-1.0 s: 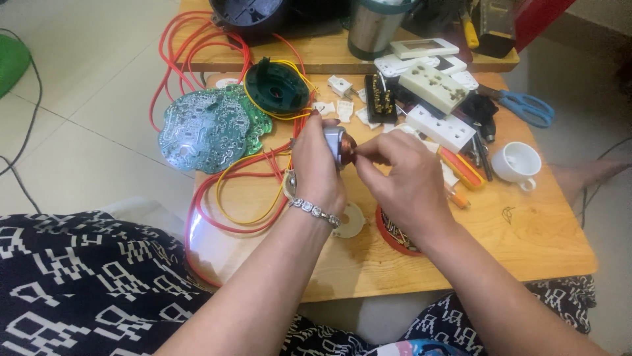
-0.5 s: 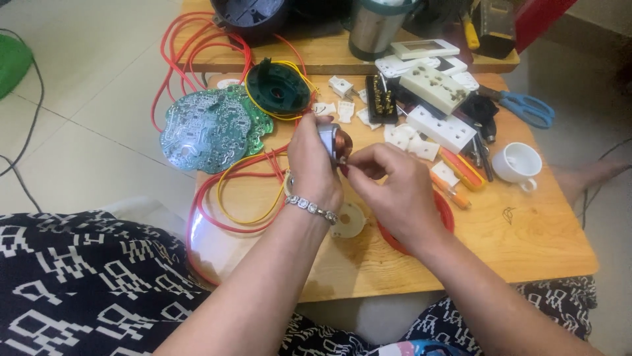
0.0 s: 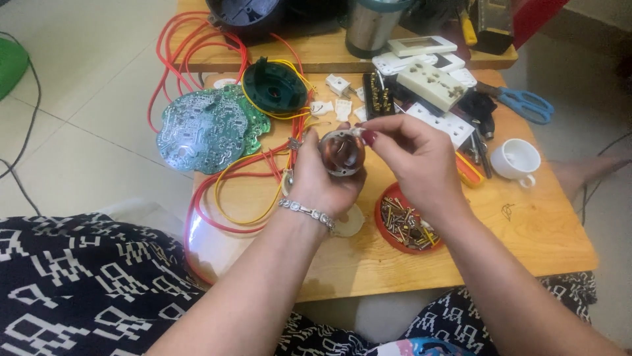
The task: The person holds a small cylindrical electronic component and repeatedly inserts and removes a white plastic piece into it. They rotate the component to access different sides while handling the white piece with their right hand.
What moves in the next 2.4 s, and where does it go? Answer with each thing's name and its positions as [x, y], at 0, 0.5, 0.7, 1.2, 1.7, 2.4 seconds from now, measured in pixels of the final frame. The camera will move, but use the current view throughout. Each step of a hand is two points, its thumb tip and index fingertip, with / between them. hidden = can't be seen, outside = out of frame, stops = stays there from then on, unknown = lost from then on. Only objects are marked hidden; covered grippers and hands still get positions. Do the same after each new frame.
cylindrical motor stator with copper coils: [342, 152] [355, 144] [338, 139] [345, 141] [342, 145] [359, 149]
small white plastic piece: [357, 131] [371, 119] [363, 133] [365, 124] [362, 133] hidden
left hand: [310, 131]/[344, 124] [312, 111]/[368, 126] [304, 115]/[348, 127] [323, 115]/[358, 132] [310, 125]/[343, 139] [336, 125]/[370, 142]
right hand: [371, 139]/[361, 127] [382, 122]/[373, 111] [373, 135]/[363, 122] [381, 128]/[369, 116] [380, 134]/[367, 127] [371, 135]/[368, 129]

